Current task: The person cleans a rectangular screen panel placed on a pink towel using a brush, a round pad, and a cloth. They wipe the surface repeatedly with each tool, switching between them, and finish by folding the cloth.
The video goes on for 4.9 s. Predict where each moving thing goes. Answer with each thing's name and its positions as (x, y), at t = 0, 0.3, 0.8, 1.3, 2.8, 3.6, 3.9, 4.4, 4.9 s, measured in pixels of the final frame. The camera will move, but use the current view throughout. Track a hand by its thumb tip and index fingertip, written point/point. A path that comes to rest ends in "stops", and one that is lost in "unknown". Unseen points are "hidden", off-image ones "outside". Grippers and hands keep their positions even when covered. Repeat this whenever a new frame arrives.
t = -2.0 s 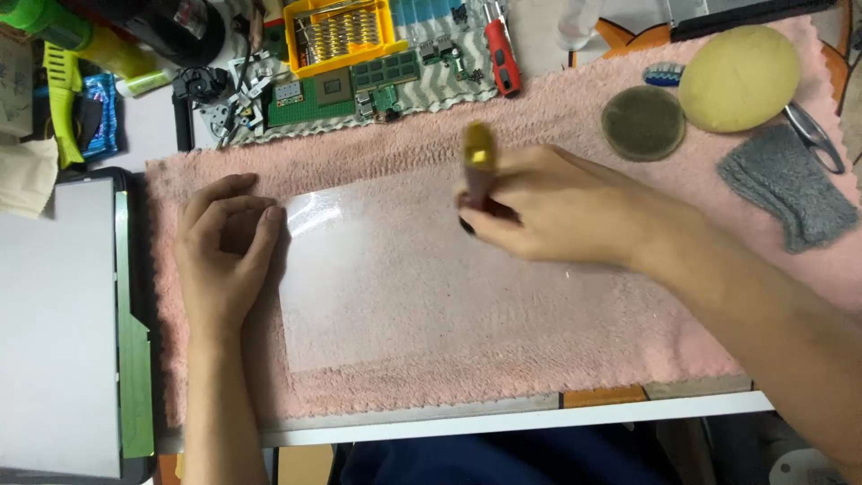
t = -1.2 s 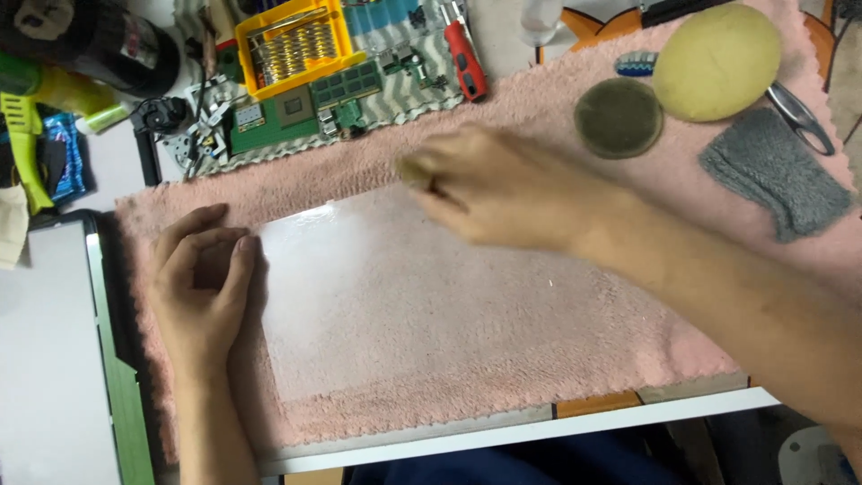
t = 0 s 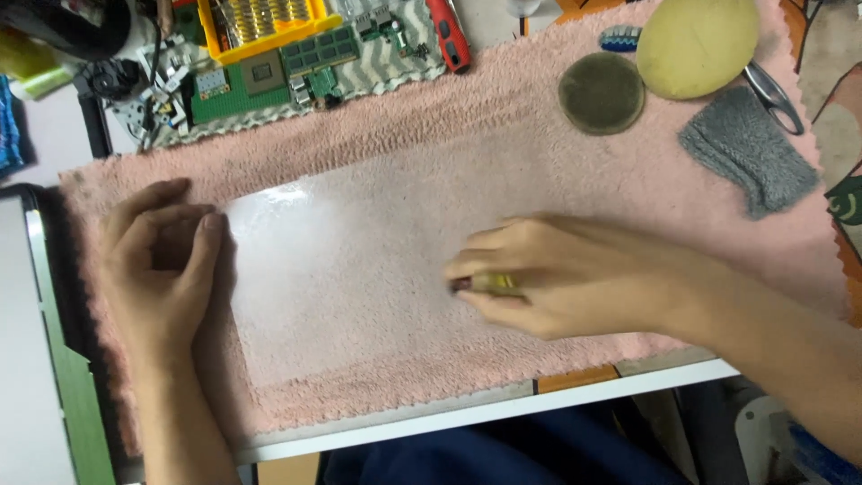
red and gold paintbrush: (485, 283) (511, 333) (579, 258) (540, 263) (528, 154) (628, 232) (639, 312) (732, 397) (682, 316)
translucent rectangular screen sheet: (393, 256) (394, 250) (395, 252) (395, 256) (392, 254) (395, 250) (396, 246) (392, 247) (416, 259)
left hand: (211, 218)/(205, 215) (210, 214)/(205, 213) (211, 214)/(206, 210) (213, 213)/(205, 208) (211, 203)/(204, 198) (211, 203)/(208, 205) (211, 205)/(209, 204) (197, 211)/(195, 202) (198, 255)/(194, 201)
right hand: (479, 301)/(480, 314) (487, 330)/(463, 329) (550, 296)/(523, 270) (488, 278)/(451, 260) (488, 194)/(494, 207) (568, 253)/(559, 229) (588, 328)/(577, 293) (653, 381)/(640, 354) (635, 351)/(628, 344)

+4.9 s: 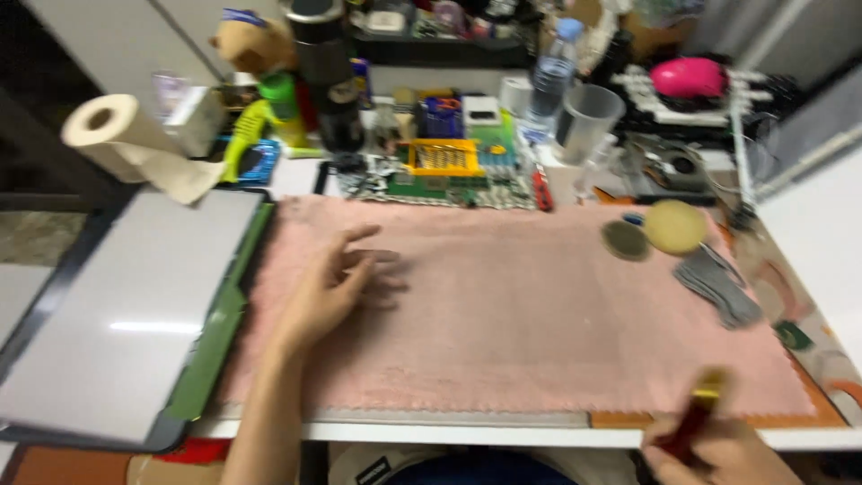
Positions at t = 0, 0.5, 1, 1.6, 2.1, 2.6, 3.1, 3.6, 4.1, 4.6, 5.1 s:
red and gold paintbrush: (690, 424) (636, 325) (397, 242) (629, 238) (537, 240) (446, 244) (515, 246) (612, 262) (375, 274) (563, 267) (653, 288)
translucent rectangular screen sheet: (505, 307) (488, 310) (483, 320) (482, 306) (465, 309) (468, 306) (465, 305) (472, 307) (475, 298) (456, 301) (460, 297)
left hand: (372, 259)/(380, 233) (363, 281)/(362, 251) (369, 295)/(350, 268) (370, 309)/(354, 281) (359, 292)/(345, 272) (361, 292)/(349, 277) (347, 282)/(345, 273) (336, 270)/(338, 267) (308, 244)/(317, 250) (318, 255)/(338, 265) (323, 258)/(324, 255)
right hand: (655, 457)/(648, 454) (580, 333)/(583, 309) (373, 261)/(372, 256) (601, 256)/(602, 257) (494, 259)/(493, 256) (425, 264)/(421, 262) (489, 263)/(486, 265) (585, 275)/(583, 277) (368, 286)/(367, 290) (528, 288)/(525, 292) (600, 306)/(601, 306)

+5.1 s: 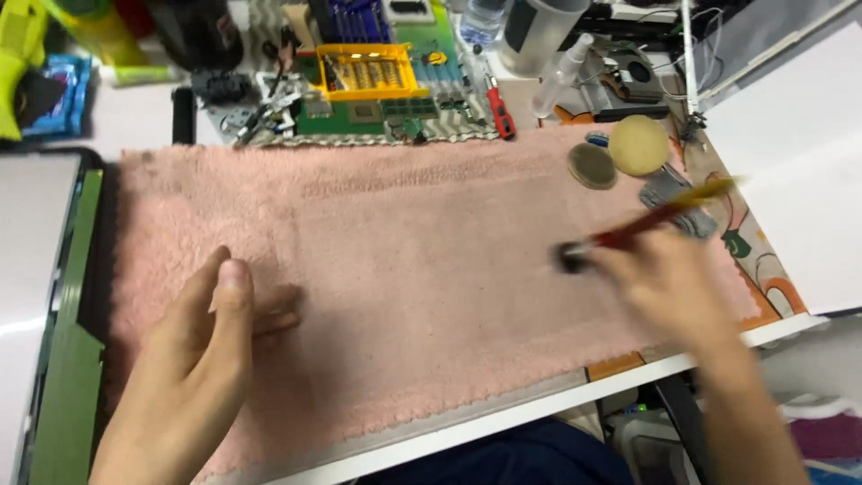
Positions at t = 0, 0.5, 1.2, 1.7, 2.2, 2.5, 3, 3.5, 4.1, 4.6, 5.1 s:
red and gold paintbrush: (642, 225) (362, 310) (384, 325) (433, 339) (740, 207) (673, 198) (673, 210) (659, 233) stops
translucent rectangular screen sheet: (442, 276) (456, 278) (456, 277) (459, 288) (462, 281) (482, 265) (498, 260) (441, 279) (448, 280) (451, 269) (438, 277)
dark olive round pad: (591, 166) (591, 166) (591, 166) (591, 166) (591, 166) (591, 166) (591, 166) (591, 166) (590, 168) (394, 186) (271, 237)
left hand: (239, 266)/(231, 246) (242, 264)/(228, 236) (267, 274)/(236, 236) (283, 272)/(247, 238) (296, 299)/(317, 273) (278, 285)/(294, 257) (274, 286)/(292, 257) (271, 287)/(296, 261) (266, 276)/(246, 241) (311, 307)/(250, 218) (314, 305)/(215, 189)
right hand: (588, 252)/(582, 249) (353, 341)/(323, 342) (381, 357)/(355, 340) (419, 371)/(403, 353) (668, 221)/(674, 207) (652, 227)/(656, 222) (668, 237)/(674, 206) (653, 247)/(670, 226) (592, 175)/(561, 152) (404, 193)/(400, 172) (282, 259)/(249, 215)

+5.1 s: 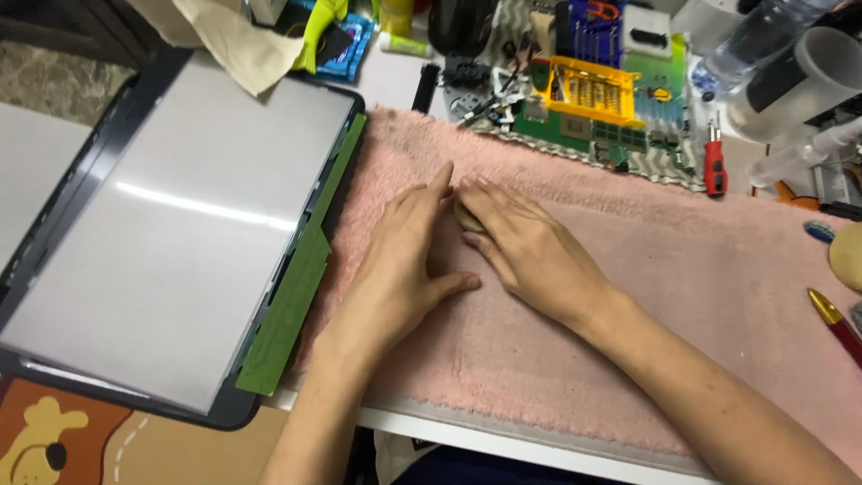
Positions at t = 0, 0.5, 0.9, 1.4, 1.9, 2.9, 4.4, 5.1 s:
translucent rectangular screen sheet: (606, 310) (596, 301) (569, 287) (562, 310) (606, 300) (637, 307) (632, 311) (615, 314)
dark olive round pad: (469, 217) (464, 223) hidden hidden hidden (529, 227) (552, 224) (560, 352)
left hand: (480, 287)/(449, 164) (482, 285)/(445, 161) (486, 284)/(448, 153) (482, 277)/(464, 148) (487, 311)/(491, 186) (476, 257)/(493, 203) (545, 284)/(551, 221) (535, 280)/(541, 219)
right hand: (467, 238)/(458, 192) (482, 257)/(452, 209) (471, 243)/(459, 209) (476, 252)/(456, 215) (470, 284)/(450, 245) (508, 255)/(506, 200) (536, 256)/(530, 213) (542, 388)/(529, 349)

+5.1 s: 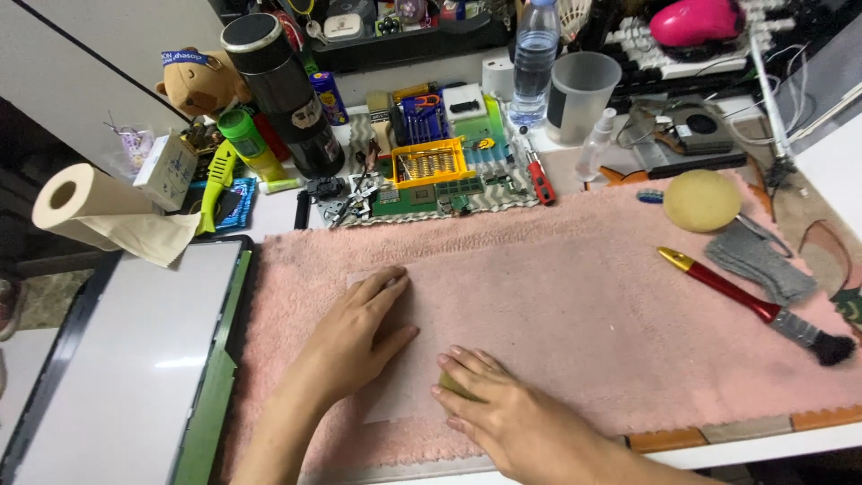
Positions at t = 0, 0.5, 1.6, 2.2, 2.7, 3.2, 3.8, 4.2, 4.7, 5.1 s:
translucent rectangular screen sheet: (488, 334) (483, 332) (473, 337) (473, 341) (472, 339) (469, 329) (477, 332) (459, 331) (467, 335) (454, 331)
dark olive round pad: (458, 384) (473, 265) (538, 362) (541, 290) (551, 247) (554, 270) (374, 286) (567, 253) (374, 304) (548, 266)
left hand: (415, 330)/(407, 277) (453, 309)/(443, 269) (490, 304)/(478, 262) (490, 311)/(485, 269) (491, 311)/(486, 268) (375, 331)/(368, 314) (370, 347)/(329, 307) (366, 346)/(329, 307) (370, 370)/(325, 302) (373, 372)/(325, 304)
right hand: (452, 424)/(433, 391) (461, 290)/(451, 263) (531, 400)/(513, 362) (530, 316)/(519, 297) (540, 268)/(532, 251) (543, 284)/(536, 250) (368, 313)/(355, 294) (557, 270)/(549, 246) (367, 332)/(349, 310) (547, 292)/(532, 272)

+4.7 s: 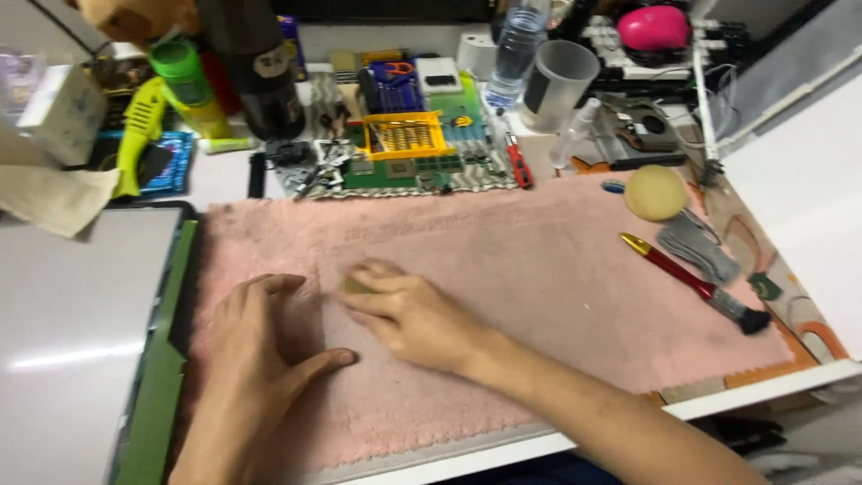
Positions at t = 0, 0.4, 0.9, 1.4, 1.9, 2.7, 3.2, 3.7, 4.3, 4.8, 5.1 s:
translucent rectangular screen sheet: (455, 317) (443, 313) (455, 312) (470, 309) (459, 312) (447, 313) (466, 312) (464, 311) (505, 292) (487, 293) (487, 297)
dark olive round pad: (357, 286) (533, 249) (448, 283) (369, 311) (577, 291) (589, 317) (602, 282) (616, 246) (647, 242) (612, 243) (622, 247)
left hand: (352, 357)/(295, 284) (353, 360)/(297, 285) (342, 357)/(285, 275) (310, 311)/(300, 286) (312, 321)/(318, 309) (305, 315)/(307, 306) (332, 305)/(315, 280) (338, 314)/(343, 270) (321, 323)/(327, 269) (314, 319)/(324, 267) (315, 318)/(327, 266)
right hand: (351, 316)/(327, 292) (531, 274)/(516, 254) (455, 320)/(412, 293) (390, 355)/(323, 337) (573, 315)/(559, 288) (582, 355)/(570, 324) (360, 432)/(338, 405) (599, 258)/(609, 221) (692, 230)/(660, 208) (656, 242)/(620, 213) (650, 241)/(624, 214)

